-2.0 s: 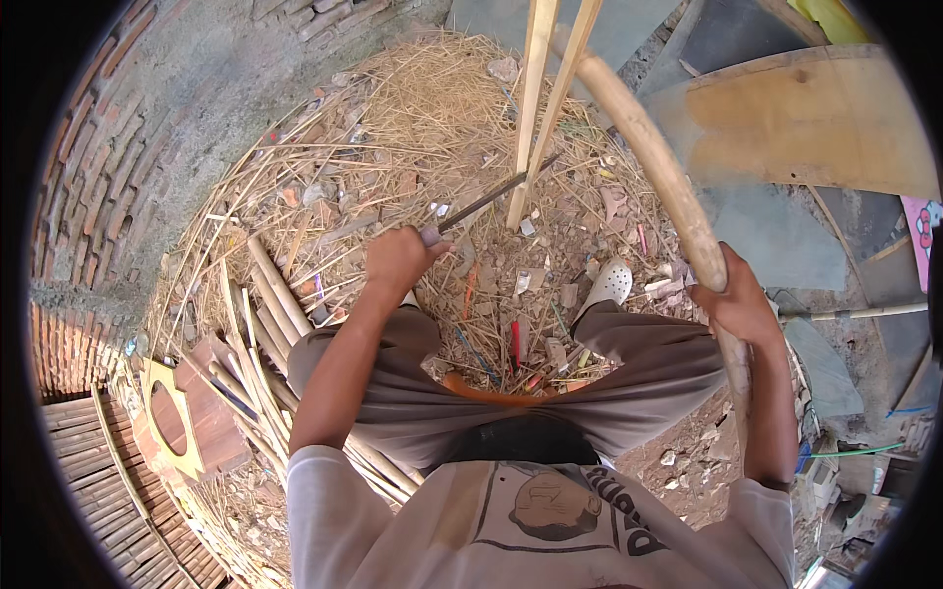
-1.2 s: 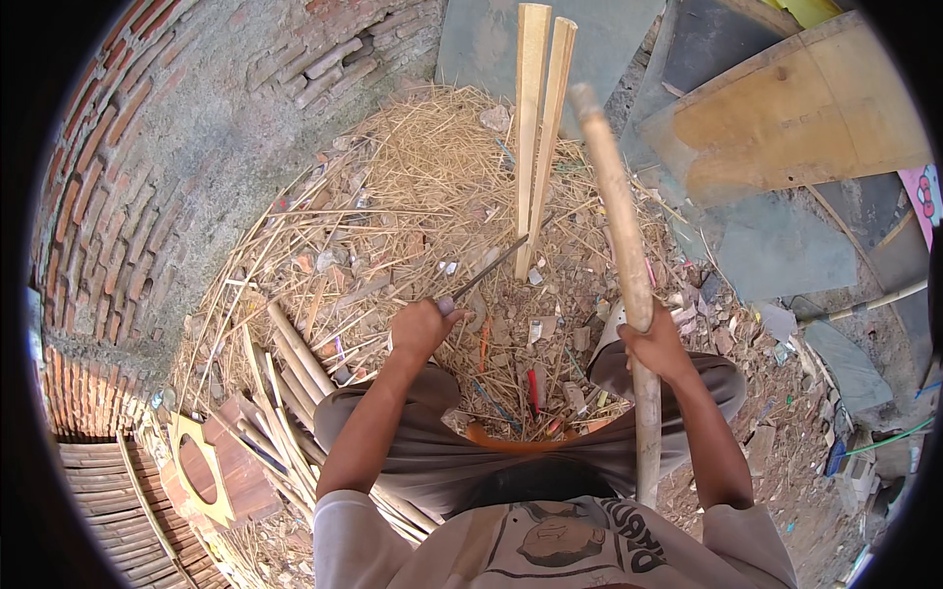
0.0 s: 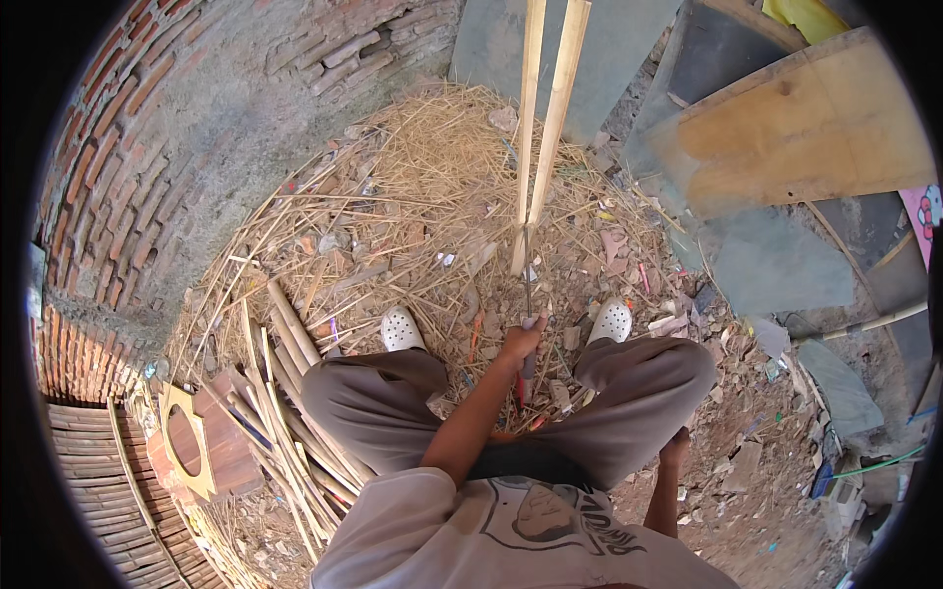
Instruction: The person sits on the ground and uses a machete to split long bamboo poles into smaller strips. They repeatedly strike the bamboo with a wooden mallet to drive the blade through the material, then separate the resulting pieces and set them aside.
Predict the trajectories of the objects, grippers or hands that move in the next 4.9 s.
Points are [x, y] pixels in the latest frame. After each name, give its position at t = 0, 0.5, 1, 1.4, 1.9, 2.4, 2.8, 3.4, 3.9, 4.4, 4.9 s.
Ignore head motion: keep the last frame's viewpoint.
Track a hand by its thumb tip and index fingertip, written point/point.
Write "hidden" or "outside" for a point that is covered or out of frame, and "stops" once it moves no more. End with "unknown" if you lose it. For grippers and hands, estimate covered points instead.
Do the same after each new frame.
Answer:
machete: [529, 294] [536, 295] [539, 283] [524, 302] [525, 305] [545, 298] [556, 312] [589, 290] [627, 290] [612, 286] [620, 288]
split bamboo strip: [528, 118] [527, 129] [565, 132] [494, 143] [463, 164] [240, 236] [239, 435] [295, 510] stops
split bamboo strip: [554, 121] [554, 128] [588, 138] [520, 144] [608, 285] [608, 285] [608, 285] [608, 285] [608, 285] [594, 293] [595, 300]
left hand: [547, 313]/[542, 338] [556, 315]/[548, 334] [557, 206]/[488, 167] [537, 113]/[519, 113] [484, 121]/[483, 110] unknown
right hand: [665, 427]/[671, 426] [559, 386]/[573, 358] [524, 333]/[529, 348] [514, 345]/[518, 352] [515, 355]/[519, 361] [526, 347]/[528, 354] [530, 355]/[534, 359] [544, 338]/[549, 341] [566, 332]/[574, 336] [555, 326]/[560, 329] [567, 334]/[572, 339]

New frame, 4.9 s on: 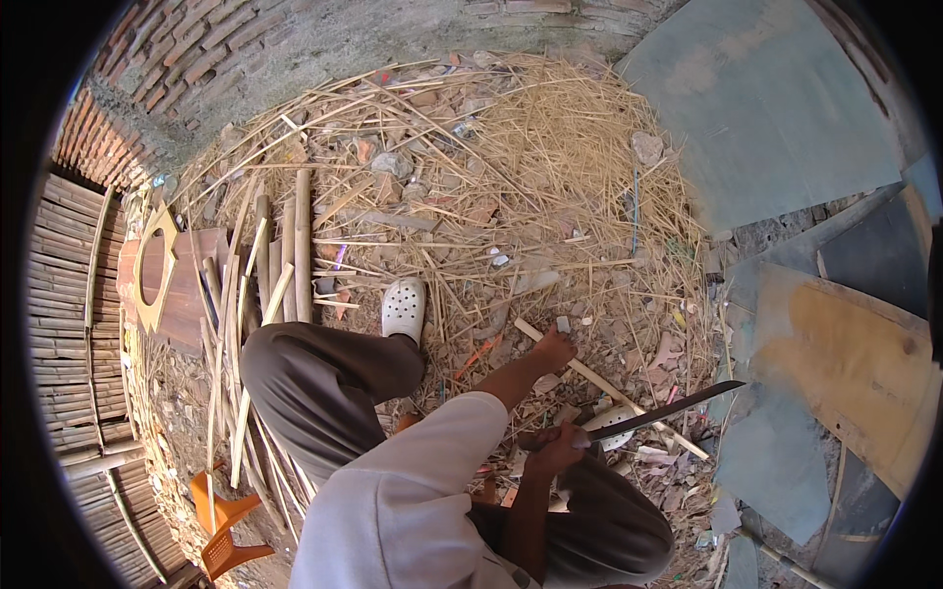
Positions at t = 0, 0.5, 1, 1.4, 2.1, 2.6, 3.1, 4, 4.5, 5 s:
machete: [645, 417] [643, 408] [623, 393] [619, 401] [600, 392] [599, 400] [617, 410] outside outside outside
pale round bamboo pole: [289, 280] [289, 280] [289, 280] [289, 280] [289, 280] [289, 280] [294, 365] [636, 407] [585, 578] [565, 581]
split bamboo strip: [611, 390] [426, 243] [208, 304] [190, 357] [190, 357] [190, 357] [190, 357] hidden hidden hidden
left hand: [562, 357]/[567, 351] [339, 217]/[354, 207] [215, 428]/[200, 423] [327, 418]/[313, 414] [312, 410]/[299, 413] [331, 403]/[314, 410] [341, 406]/[323, 402] [328, 495]/[324, 490] [589, 572]/[595, 574] outside
right hand: [565, 423]/[566, 432] [564, 412]/[567, 418] [549, 418]/[554, 423] [554, 425]/[557, 436] [540, 430]/[546, 433] [542, 430]/[547, 434] [551, 441]/[555, 445] outside outside outside

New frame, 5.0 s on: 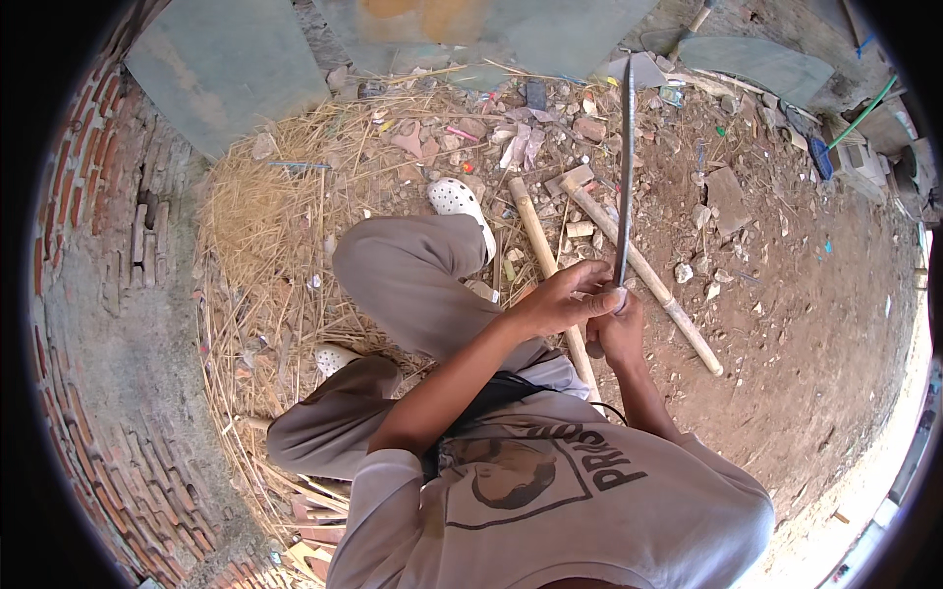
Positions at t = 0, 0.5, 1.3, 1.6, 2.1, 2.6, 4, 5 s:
machete: [625, 206] [378, 217] [172, 359] [151, 371] [158, 401] [172, 374] [144, 390] [112, 394]
thick yellowish bamboo pole: [553, 280] [553, 280] [544, 131] [335, 18] [191, 221] [255, 176] [174, 322] [176, 330]
left hand: [614, 302]/[606, 269] [391, 268]/[411, 252] [236, 409]/[225, 383] [218, 421]/[207, 391] [226, 447]/[214, 428] [234, 418]/[221, 398] [203, 445]/[198, 417] [162, 441]/[170, 427]
right hand: [594, 301]/[594, 300] [462, 318]/[463, 292] [514, 91]/[520, 92] unknown

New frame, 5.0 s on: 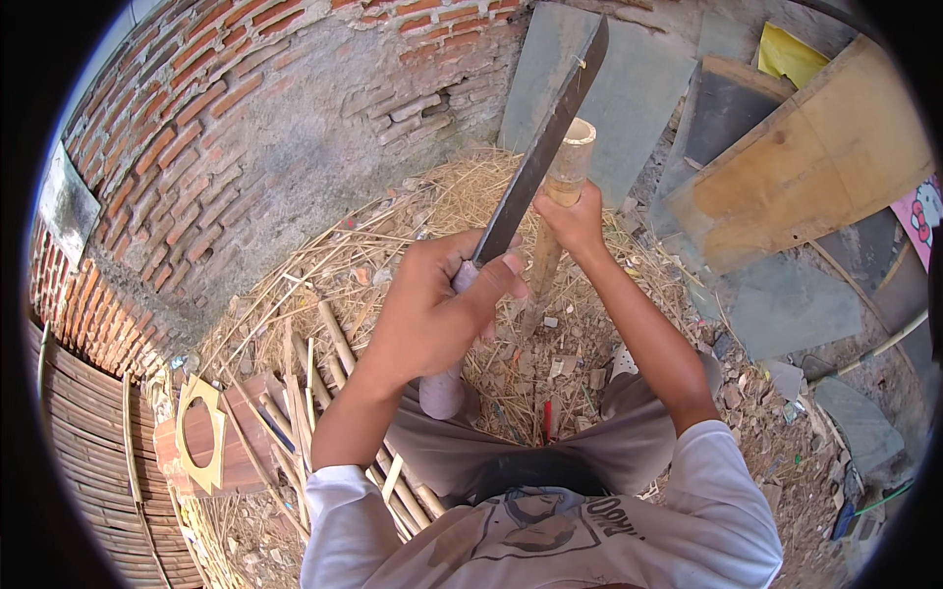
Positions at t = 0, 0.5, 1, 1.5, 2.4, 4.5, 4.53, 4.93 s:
machete: [523, 184] [515, 177] [481, 137] [484, 118] [482, 120] [446, 153] [433, 181] [409, 254]
left hand: [512, 264]/[515, 269] [496, 236]/[480, 243] [439, 172]/[408, 180] [438, 159]/[412, 176] [434, 157]/[406, 175] [395, 224]/[379, 220] [387, 234]/[369, 233] [373, 318]/[357, 314]
right hand: [537, 197]/[543, 185] [537, 192]/[543, 183] [521, 183]/[531, 169] [528, 179]/[537, 159] [527, 178]/[540, 166] [537, 182]/[548, 166] [537, 184]/[549, 168] [545, 190]/[555, 174]

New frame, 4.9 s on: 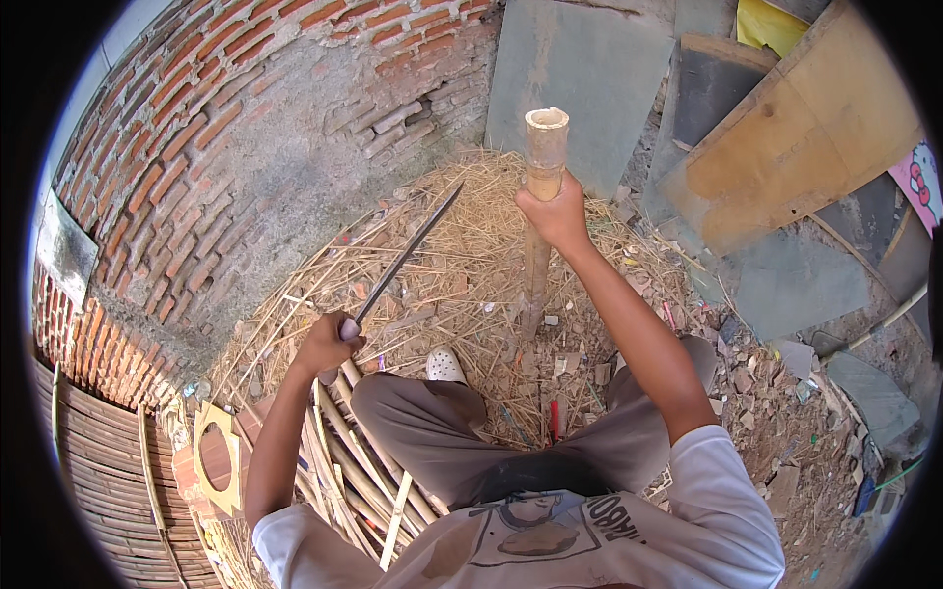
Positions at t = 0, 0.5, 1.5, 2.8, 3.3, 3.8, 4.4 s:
machete: [395, 268] [360, 214] [373, 94] [458, 149] [402, 136] [343, 123] [421, 96]
thick yellowish bamboo pole: [541, 236] [537, 232] [527, 231] [527, 233] [502, 229] [474, 221] [509, 202]
pale round bamboo pole: hidden hidden hidden hidden [694, 460] [696, 448] [682, 424]
left hand: [365, 335]/[350, 332] [347, 308]/[338, 323] [367, 172]/[350, 190] [408, 230]/[387, 229] [356, 209]/[320, 188] [327, 173]/[304, 164] [369, 155]/[348, 141]
right hand: [520, 192]/[529, 174] [517, 207]/[524, 194] [506, 206]/[517, 203] [504, 212]/[512, 194] [699, 278]/[704, 268] [679, 474]/[700, 473] [671, 440]/[681, 428]

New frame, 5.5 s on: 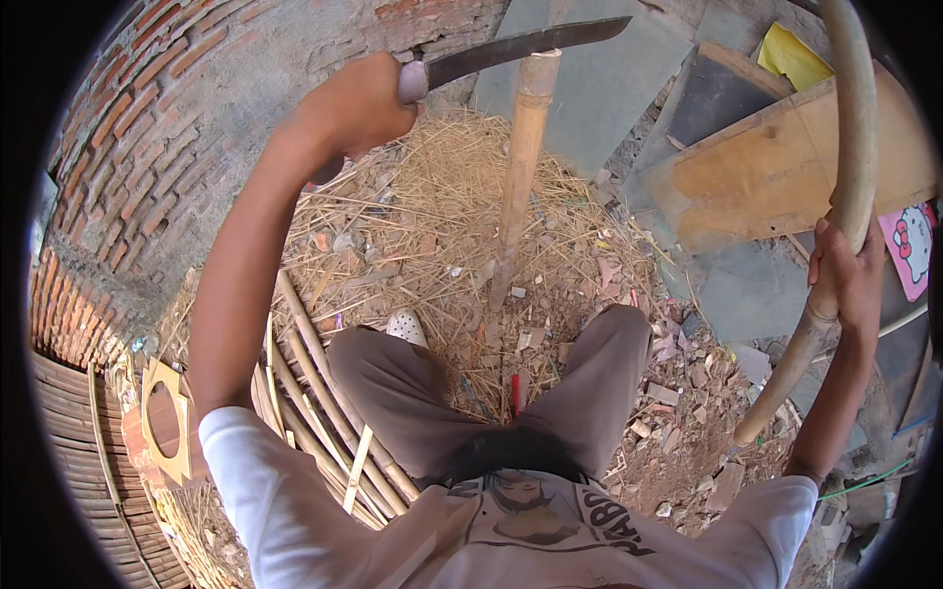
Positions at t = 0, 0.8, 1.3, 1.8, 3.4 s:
machete: [486, 56] [506, 54] [519, 67] [528, 71] [562, 80]
thick yellowish bamboo pole: [519, 177] [527, 180] [531, 197] [542, 198] [546, 201]
pale round bamboo pole: [847, 236] [754, 256] [805, 239] [879, 306] [867, 304]
left hand: [415, 108]/[392, 97] [431, 89]/[411, 84] [433, 105]/[423, 96] [438, 105]/[429, 93] [484, 87]/[476, 82]
right hand: [813, 228]/[816, 202] [744, 303]/[743, 266] [788, 249]/[786, 226] [900, 230]/[897, 204] [873, 200]/[857, 178]

